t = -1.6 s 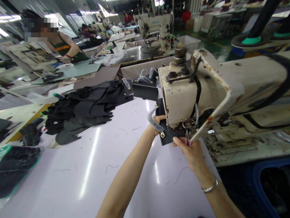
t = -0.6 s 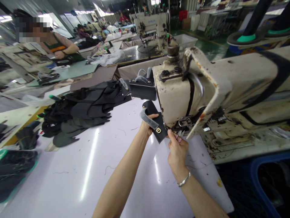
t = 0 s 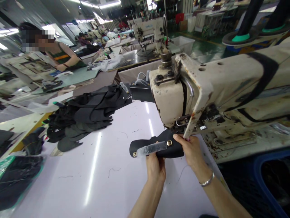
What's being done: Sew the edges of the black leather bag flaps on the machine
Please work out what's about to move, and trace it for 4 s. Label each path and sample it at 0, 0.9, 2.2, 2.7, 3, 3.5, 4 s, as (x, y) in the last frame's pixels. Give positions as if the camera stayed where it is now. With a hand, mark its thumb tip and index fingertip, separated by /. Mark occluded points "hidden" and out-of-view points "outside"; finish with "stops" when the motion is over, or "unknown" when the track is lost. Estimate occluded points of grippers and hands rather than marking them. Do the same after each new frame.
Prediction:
black leather bag flap with wrapped handle: (156, 147) (153, 153) (148, 144) (147, 143) (148, 144) (152, 142) (150, 138)
left hand: (159, 143)/(156, 142) (171, 143)/(170, 132) (178, 134)/(174, 128) (173, 131)/(169, 129) (171, 125)/(167, 124) (178, 133)/(178, 129) (171, 136)/(171, 126)
right hand: (173, 135)/(175, 140) (175, 137)/(177, 140) (177, 142)/(182, 150) (176, 140)/(184, 150) (175, 139)/(177, 148) (174, 135)/(173, 143) (174, 131)/(170, 140)

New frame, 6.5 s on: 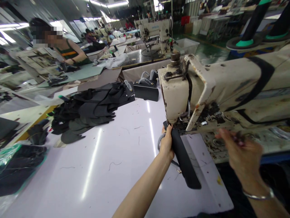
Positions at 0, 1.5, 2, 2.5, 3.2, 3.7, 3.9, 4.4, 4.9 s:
black leather bag flap with wrapped handle: (182, 157) hidden (156, 143) (170, 141) stops
black leather bag flap with wrapped handle: hidden hidden outside (254, 181) (150, 157) (159, 129) (161, 127) (158, 123) (158, 124)
pink thread snips: hidden outside outside (286, 202) (192, 172) (189, 144) (188, 141) (186, 135) (185, 137)

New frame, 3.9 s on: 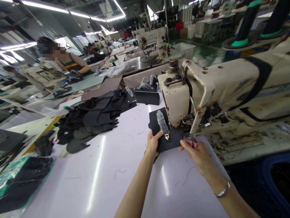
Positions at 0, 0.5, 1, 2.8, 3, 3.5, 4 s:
black leather bag flap with wrapped handle: (164, 130) (162, 126) (162, 127) (159, 131) (159, 134) (164, 148) (166, 151)
pink thread snips: (193, 143) (190, 137) (189, 139) (184, 138) (186, 138) (191, 138) (192, 140)
left hand: (164, 129)/(161, 127) (164, 124)/(160, 122) (163, 120)/(161, 120) (162, 127)/(159, 128) (161, 131)/(160, 131) (169, 147)/(171, 156) (173, 148)/(177, 158)
right hand: (180, 140)/(180, 149) (177, 134)/(180, 144) (176, 133)/(179, 144) (174, 130)/(174, 141) unknown

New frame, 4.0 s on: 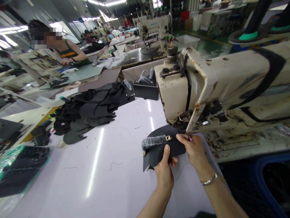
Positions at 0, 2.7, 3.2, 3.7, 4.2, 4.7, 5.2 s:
black leather bag flap with wrapped handle: hidden (144, 121) (139, 88) hidden hidden hidden hidden
pink thread snips: (188, 137) hidden hidden (202, 146) (195, 146) stops
left hand: (169, 144)/(172, 154) (135, 114)/(130, 120) (140, 81)/(138, 79) (188, 168)/(186, 173) (173, 147)/(177, 155) (173, 148)/(178, 156) (174, 146)/(178, 157)

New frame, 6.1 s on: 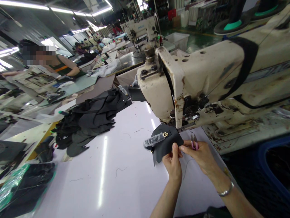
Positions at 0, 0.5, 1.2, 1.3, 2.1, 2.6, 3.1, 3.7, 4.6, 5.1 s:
black leather bag flap with wrapped handle: (165, 142) (165, 143) (166, 138) (164, 141) (158, 142) (158, 141) (160, 139) (154, 137) (155, 146) (177, 161)
pink thread snips: (194, 143) (192, 142) (194, 142) (193, 142) (192, 141) (190, 137) (187, 135) (184, 131) (181, 131) (187, 132)
left hand: (174, 144)/(179, 156) (174, 144)/(181, 155) (168, 138)/(163, 127) (171, 132)/(167, 122) (174, 127)/(172, 127) (175, 126)/(172, 128) (175, 128)/(176, 123) (172, 127)/(172, 129) (170, 125)/(169, 126) (170, 128)/(173, 132)
right hand: (180, 148)/(181, 153) (179, 144)/(182, 154) (180, 141)/(185, 150) (179, 142)/(185, 151) (178, 139)/(183, 149) (176, 136)/(182, 146) (174, 132)/(180, 143) (171, 126)/(176, 137) (169, 127)/(177, 138) (172, 130)/(174, 134)

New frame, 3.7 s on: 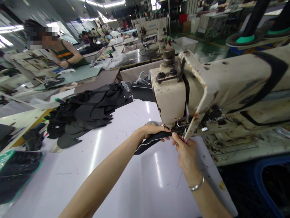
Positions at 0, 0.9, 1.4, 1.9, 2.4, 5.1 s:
black leather bag flap with wrapped handle: (153, 140) (153, 150) (174, 169) (184, 165) (182, 159) (180, 164)
pink thread snips: (185, 139) (182, 138) (188, 140) (188, 142) (188, 143) (198, 144)
left hand: (173, 133)/(172, 134) (170, 130)/(170, 131) (170, 133)/(172, 137) (171, 133)/(178, 136) (168, 168)/(169, 162) (172, 138)/(175, 137)

